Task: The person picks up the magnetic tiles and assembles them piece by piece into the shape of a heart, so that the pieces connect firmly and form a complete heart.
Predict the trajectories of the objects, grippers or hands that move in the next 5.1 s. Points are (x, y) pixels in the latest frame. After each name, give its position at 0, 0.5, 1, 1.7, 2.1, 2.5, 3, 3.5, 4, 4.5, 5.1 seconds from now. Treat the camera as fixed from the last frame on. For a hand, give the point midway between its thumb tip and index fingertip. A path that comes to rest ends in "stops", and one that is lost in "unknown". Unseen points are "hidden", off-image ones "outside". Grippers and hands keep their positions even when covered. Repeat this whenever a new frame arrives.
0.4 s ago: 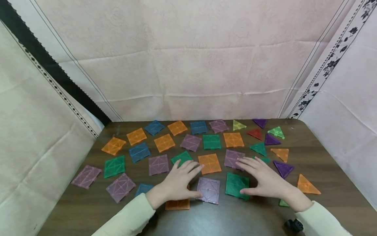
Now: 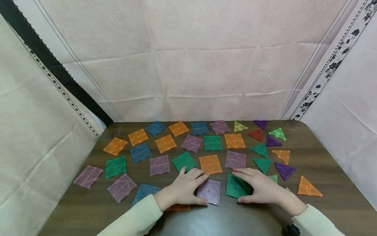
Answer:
purple square tile: (236, 161) (236, 161) (236, 161) (236, 161) (236, 160) (236, 162) (235, 171) stops
orange square tile: (210, 165) (210, 165) (210, 165) (210, 165) (210, 165) (210, 165) (210, 165) (210, 165) (210, 164) (210, 164) (212, 172)
left hand: (208, 188) (208, 190) (209, 194) (209, 195) (209, 196) (209, 196) (212, 196) (213, 195) (211, 165) (212, 163) (216, 170)
right hand: (233, 186) (233, 187) (229, 192) (230, 169) (235, 157) (233, 161) (232, 170) stops

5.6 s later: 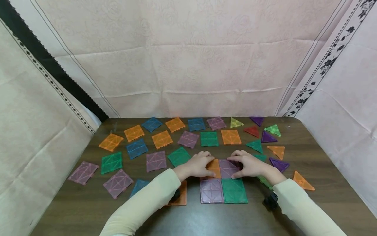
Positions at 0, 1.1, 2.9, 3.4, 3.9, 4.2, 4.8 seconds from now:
pinkish purple square tile: (84, 172) (84, 172) (84, 173) (81, 173) (82, 166) (103, 145) (185, 139)
left hand: (214, 167) (206, 181) (75, 168) (72, 171) (74, 164) (97, 144) (179, 136)
right hand: (227, 168) (232, 176) (231, 175) unknown

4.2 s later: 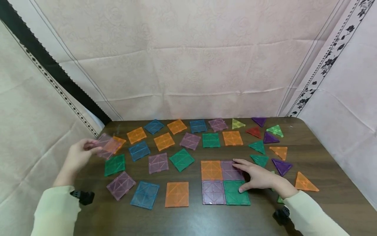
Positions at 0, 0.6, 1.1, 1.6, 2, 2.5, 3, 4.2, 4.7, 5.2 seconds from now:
pinkish purple square tile: (106, 146) (186, 140) (207, 150) (211, 154) (211, 154) (210, 152) (210, 151) (211, 155) stops
left hand: (100, 145) (181, 137) (205, 148) (210, 153) (210, 154) (208, 151) (209, 152) (200, 146) (135, 127) (110, 137)

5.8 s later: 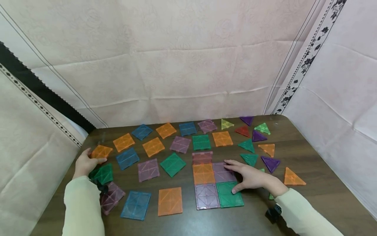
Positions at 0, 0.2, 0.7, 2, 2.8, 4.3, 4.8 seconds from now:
orange square tile: (101, 153) (100, 153) (113, 137) (216, 188) (225, 174) (223, 156) (223, 156)
left hand: (96, 153) (94, 152) (109, 137) (212, 184) (209, 183) (204, 176) (205, 152)

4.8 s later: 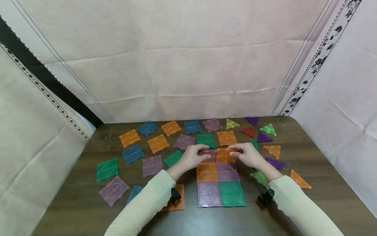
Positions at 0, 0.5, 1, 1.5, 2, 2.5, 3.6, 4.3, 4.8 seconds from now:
left hand: (209, 151) (208, 154) (208, 153) (208, 155) (207, 156) (207, 156) (207, 155) (163, 133) (135, 144)
right hand: (228, 151) (227, 151) (227, 151) (222, 151) (223, 148) (233, 145) (226, 152) stops

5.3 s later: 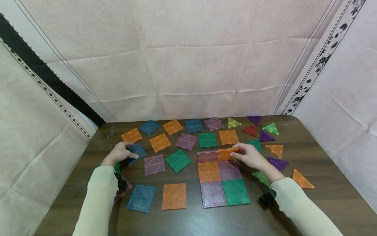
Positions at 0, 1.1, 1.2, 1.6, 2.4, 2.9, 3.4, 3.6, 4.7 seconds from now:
blue square tile: (135, 153) (174, 152) (185, 155) (215, 171) (240, 170) (249, 161) (244, 162) stops
left hand: (135, 149) (175, 145) (184, 149) (214, 162) (219, 174) (215, 200) (214, 200) (214, 200) (110, 159)
right hand: (229, 153) (233, 146) (233, 145) (228, 163) (242, 168) (252, 158) (242, 159) stops

